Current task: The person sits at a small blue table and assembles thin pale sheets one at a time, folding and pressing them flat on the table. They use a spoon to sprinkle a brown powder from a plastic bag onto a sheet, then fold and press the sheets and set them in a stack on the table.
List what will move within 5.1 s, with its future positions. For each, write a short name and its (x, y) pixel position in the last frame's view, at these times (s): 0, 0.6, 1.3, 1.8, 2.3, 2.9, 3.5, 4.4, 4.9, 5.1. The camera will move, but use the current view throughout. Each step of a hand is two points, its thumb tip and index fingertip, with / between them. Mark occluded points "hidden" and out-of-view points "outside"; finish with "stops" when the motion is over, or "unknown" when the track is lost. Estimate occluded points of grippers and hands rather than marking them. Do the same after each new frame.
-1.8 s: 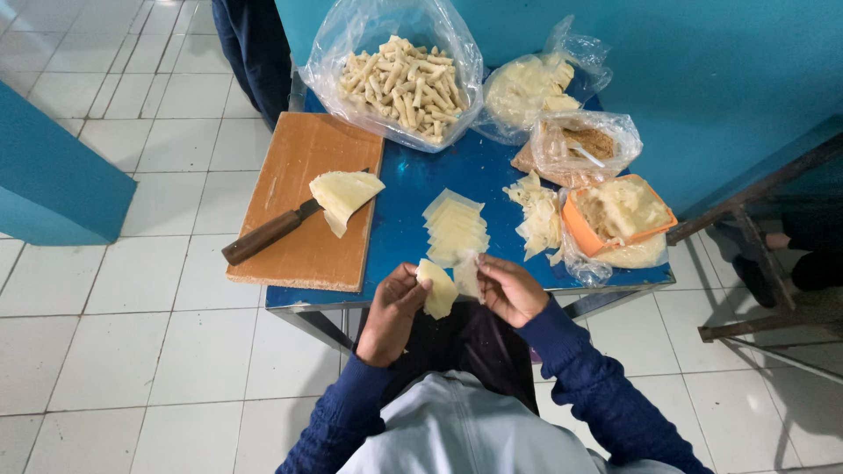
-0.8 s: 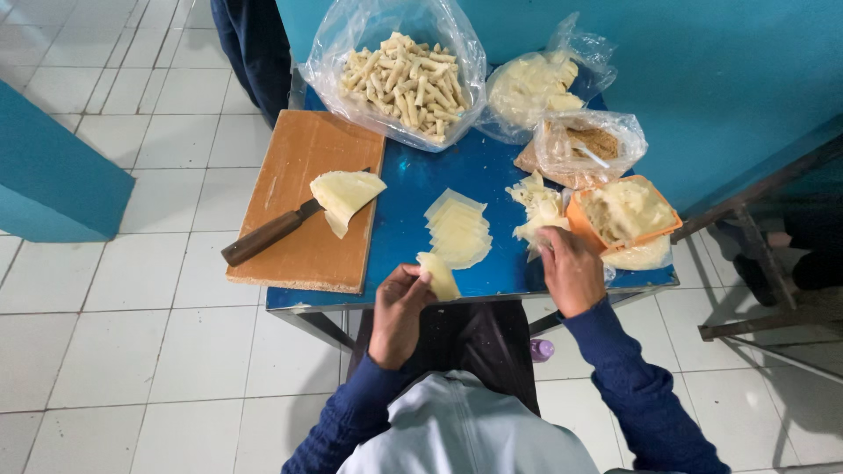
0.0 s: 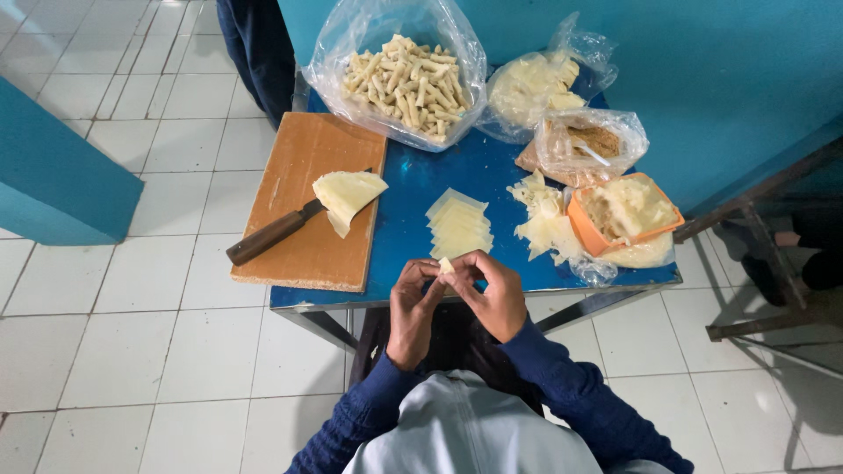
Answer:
thin pale pastry wrapper: (445, 267) (444, 269) (448, 270) (434, 266) (419, 268) (402, 272) (407, 274) (436, 274) (446, 278) (443, 288)
torn pale pastry sheet: hidden hidden hidden hidden hidden hidden hidden (457, 261) (477, 263) (488, 260)
left hand: (447, 279)/(448, 280) (458, 277)/(444, 270) (448, 271)/(444, 274) (426, 263)/(428, 266) (404, 264)/(408, 268) (385, 270)/(386, 274) (391, 270)/(396, 274) (419, 269)/(425, 277) (450, 285)/(424, 268) (444, 290)/(422, 271)
right hand: (448, 276)/(458, 269) (456, 273)/(452, 256) (456, 273)/(465, 249) (488, 260)/(471, 247) (496, 266)/(492, 247) (457, 260)/(459, 235) (479, 265)/(490, 262) (477, 261)/(469, 263) (494, 259)/(485, 258) (508, 255)/(496, 252)

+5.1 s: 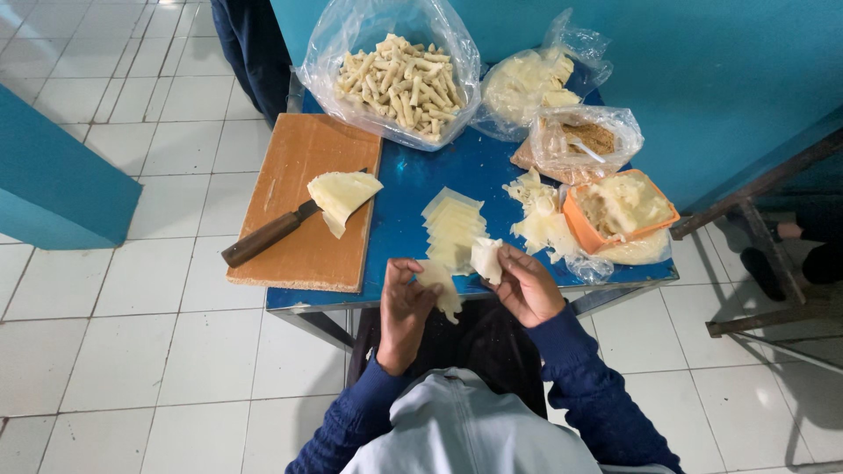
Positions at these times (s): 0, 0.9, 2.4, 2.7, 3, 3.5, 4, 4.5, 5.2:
thin pale pastry wrapper: (440, 287) (455, 289) (465, 273) stops
torn pale pastry sheet: (486, 259) (548, 233) stops
left hand: (441, 290)/(419, 271) (443, 293)/(428, 272) (462, 303)/(461, 267) (463, 303)/(461, 268) (463, 303)/(462, 268) (458, 300)/(453, 264) (460, 298)/(448, 259) (461, 283)/(444, 240) (470, 281)/(443, 237)
right hand: (506, 254)/(493, 250) (468, 280)/(476, 276) (589, 256)/(609, 215) (585, 255)/(607, 221) (585, 252)/(607, 235) (548, 252)/(534, 233) (500, 263)/(474, 246) (506, 260)/(458, 247) (517, 233)/(468, 216)

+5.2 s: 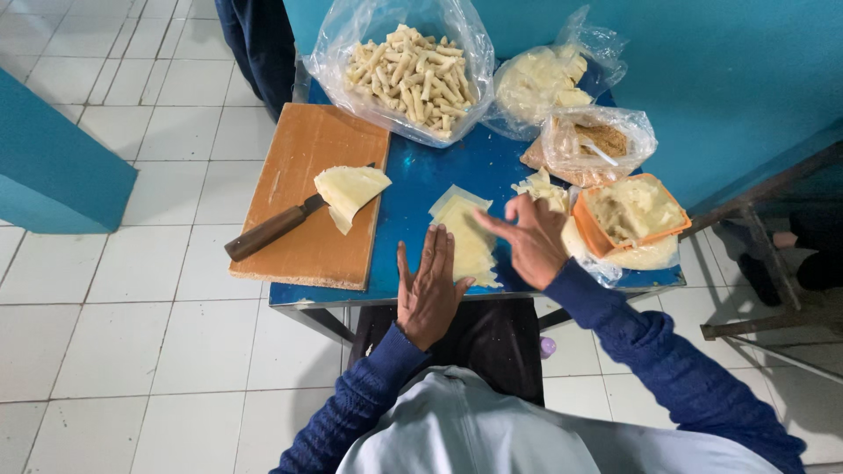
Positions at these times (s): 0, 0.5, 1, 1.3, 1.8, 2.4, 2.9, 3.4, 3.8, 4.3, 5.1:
left hand: (472, 279)/(447, 234) (470, 278)/(444, 235) (466, 269)/(448, 231) (466, 274)/(447, 241) (470, 274)/(449, 240) (468, 274)/(447, 242) (464, 269)/(447, 236) (455, 295)/(449, 256) (453, 292)/(449, 256) (461, 300)/(458, 262) (454, 296)/(452, 263)
right hand: (521, 232)/(473, 214) (510, 245)/(474, 220) (502, 246)/(456, 232) (500, 236)/(457, 214) (491, 227)/(451, 210) (494, 209)/(448, 199) (504, 187)/(466, 167) (495, 258)/(448, 242) (500, 242)/(450, 230) (499, 247)/(450, 246) (644, 265)/(628, 220)

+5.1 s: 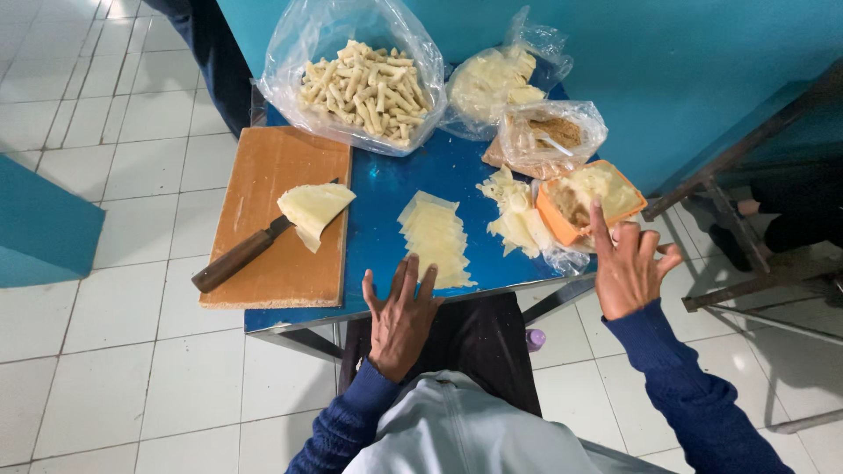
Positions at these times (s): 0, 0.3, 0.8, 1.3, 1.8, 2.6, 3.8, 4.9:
white plastic spoon: (557, 146) (557, 146) (557, 146) (557, 146) (557, 146) (557, 146) (557, 146) (569, 131)
right hand: (616, 247)/(595, 205) (631, 280)/(597, 238) (470, 253)/(419, 241) (473, 235)/(419, 227) (463, 268)/(428, 249) (513, 260)/(461, 246) (589, 256)/(608, 206) (589, 122)/(583, 126)

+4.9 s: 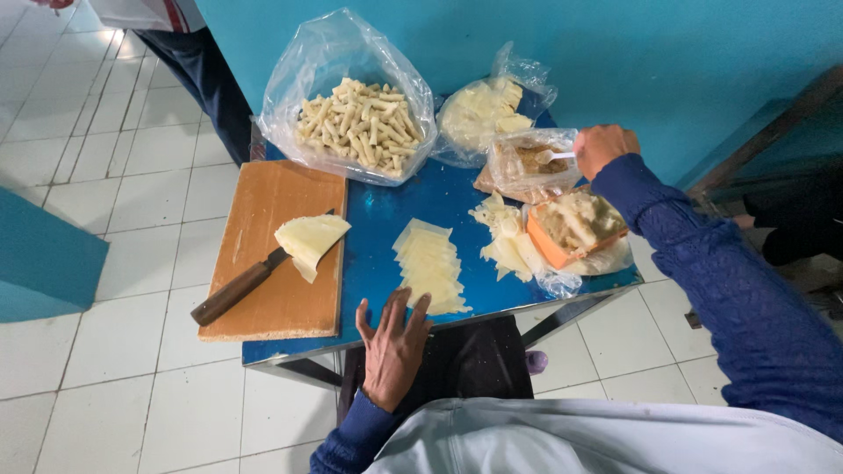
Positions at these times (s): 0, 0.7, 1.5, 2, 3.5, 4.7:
white plastic spoon: (558, 155) (561, 164) (465, 298) (462, 303) (539, 171) (539, 171)
left hand: (426, 323)/(424, 297) (417, 304)/(410, 303) (417, 305)/(412, 296) (416, 303)/(417, 301) (439, 319)/(431, 289) (439, 324)/(433, 295)
right hand: (579, 145)/(573, 149) (594, 169)/(592, 165) (503, 305)/(497, 295) (507, 319)/(496, 304) (470, 302)/(477, 293) (459, 310)/(452, 299)

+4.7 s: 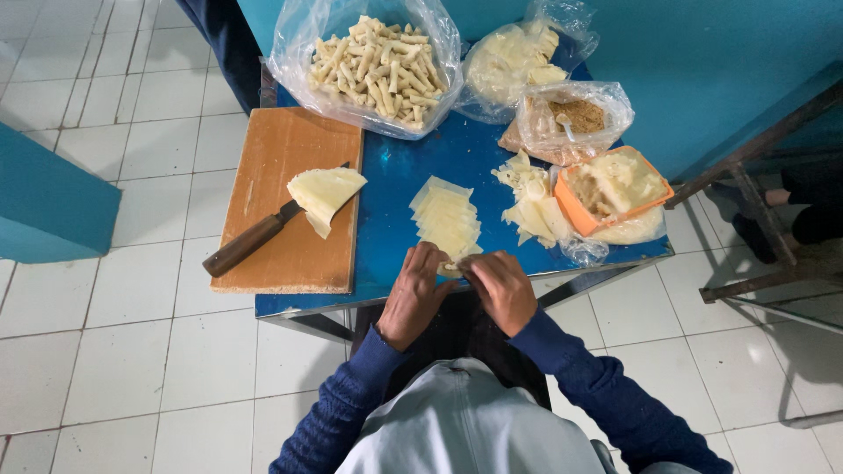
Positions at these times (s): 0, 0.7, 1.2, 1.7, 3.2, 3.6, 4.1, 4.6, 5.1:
thin pale pastry wrapper: (452, 266) (453, 260) (452, 262) (453, 257) (448, 236) (462, 222) (466, 217) hidden hidden
left hand: (451, 287)/(447, 257) (443, 257)/(446, 255) (453, 265)/(449, 262) (448, 253)/(446, 251) (439, 257)/(428, 234) (438, 256)/(428, 231) (432, 249)/(417, 224) (430, 255)/(414, 243) (426, 254)/(420, 254)
right hand: (473, 273)/(466, 263) (473, 265)/(459, 252) (459, 266)/(460, 258) (462, 260)/(462, 248) (466, 238)/(449, 210) (479, 222)/(479, 189) (463, 222)/(452, 206) (517, 70)/(505, 61) (566, 135)/(572, 125)

